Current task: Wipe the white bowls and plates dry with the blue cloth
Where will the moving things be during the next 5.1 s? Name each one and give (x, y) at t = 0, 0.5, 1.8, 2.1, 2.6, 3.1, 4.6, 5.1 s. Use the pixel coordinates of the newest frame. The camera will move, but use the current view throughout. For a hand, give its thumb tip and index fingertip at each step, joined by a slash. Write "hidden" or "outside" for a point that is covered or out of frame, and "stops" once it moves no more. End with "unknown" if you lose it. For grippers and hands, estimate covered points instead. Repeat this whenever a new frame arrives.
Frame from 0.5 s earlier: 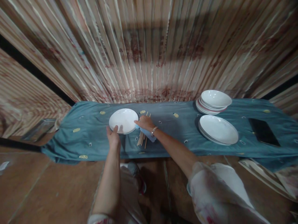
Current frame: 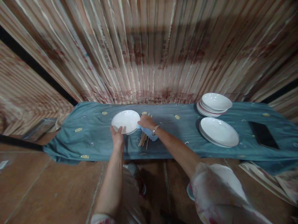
blue cloth: (149, 133) (147, 137) (195, 116) (175, 127) (171, 131) (166, 127) (181, 125) (184, 128)
plain white shallow plate: (126, 122) (128, 123) (184, 128) (182, 128) (180, 128) (185, 127) stops
left hand: (122, 126)/(111, 123) (125, 127)/(115, 120) (167, 136)/(166, 134) (168, 137)/(167, 135) (167, 133)/(159, 124) (172, 133)/(163, 123) (175, 136)/(162, 123) (174, 135)/(164, 123)
right hand: (139, 122)/(141, 122) (140, 124)/(142, 129) (200, 115)/(194, 113) (179, 129)/(175, 122) (178, 138)/(170, 133) (171, 137)/(163, 128) (182, 127)/(180, 120) (185, 134)/(182, 133)

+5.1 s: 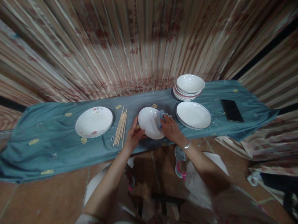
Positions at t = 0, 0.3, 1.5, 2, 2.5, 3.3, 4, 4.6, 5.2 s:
blue cloth: (161, 118) (160, 125) (145, 130) (142, 118) (147, 114) (158, 123) (150, 127) (147, 121) (152, 116)
left hand: (147, 130)/(138, 117) (146, 130)/(137, 116) (140, 125)/(140, 117) (151, 135)/(138, 116) stops
right hand: (163, 124)/(160, 124) (164, 131)/(159, 130) (143, 130)/(138, 122) (142, 123)/(139, 112) (149, 119)/(145, 110) (160, 128)/(155, 122) (155, 134)/(147, 128) (151, 126)/(143, 118) (155, 123)/(150, 115)

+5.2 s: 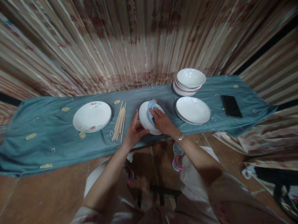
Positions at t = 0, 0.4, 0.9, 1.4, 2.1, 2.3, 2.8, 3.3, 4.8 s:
blue cloth: (151, 111) (157, 117) (154, 124) (143, 117) (146, 105) (147, 104) (152, 112) (152, 120) (138, 116)
plain white shallow plate: (152, 118) (152, 118) (153, 117) (153, 117) (148, 115) (146, 114) (145, 113) (146, 113) (147, 112)
left hand: (151, 130)/(138, 112) (150, 130)/(135, 112) (151, 130)/(137, 111) (150, 130)/(137, 112) (147, 128)/(134, 111) (145, 127)/(132, 111) (145, 127)/(130, 110) (145, 128)/(130, 110) (144, 125)/(134, 110)
right hand: (154, 118)/(149, 110) (158, 123)/(154, 116) (156, 130)/(151, 126) (145, 122)/(139, 116) (147, 107)/(145, 102) (150, 108)/(145, 102) (155, 117)/(151, 111) (154, 125)/(150, 121) (138, 125)/(136, 113)

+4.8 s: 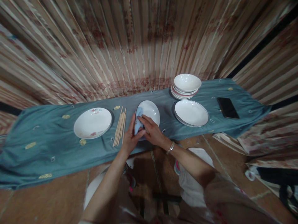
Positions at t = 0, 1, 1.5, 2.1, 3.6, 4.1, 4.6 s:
blue cloth: (138, 121) (139, 119) (140, 113) (151, 111) (145, 117) (147, 116) (153, 121)
left hand: (145, 130)/(135, 115) (152, 134)/(143, 121) (151, 133)/(140, 117) (152, 134)/(137, 116) (149, 133)/(135, 115) stops
right hand: (139, 130)/(136, 118) (139, 121)/(136, 112) (140, 118)/(138, 108) (152, 115)/(152, 105) (145, 124)/(142, 114) (147, 117)/(147, 109) (155, 122)/(154, 118)

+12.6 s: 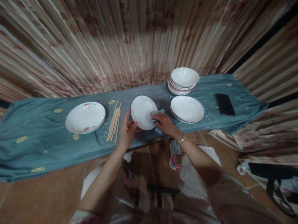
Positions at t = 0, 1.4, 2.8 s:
blue cloth: (156, 119) (140, 109) (152, 121)
right hand: (157, 122)/(151, 121) (139, 116)/(134, 108) (151, 124)/(148, 121)

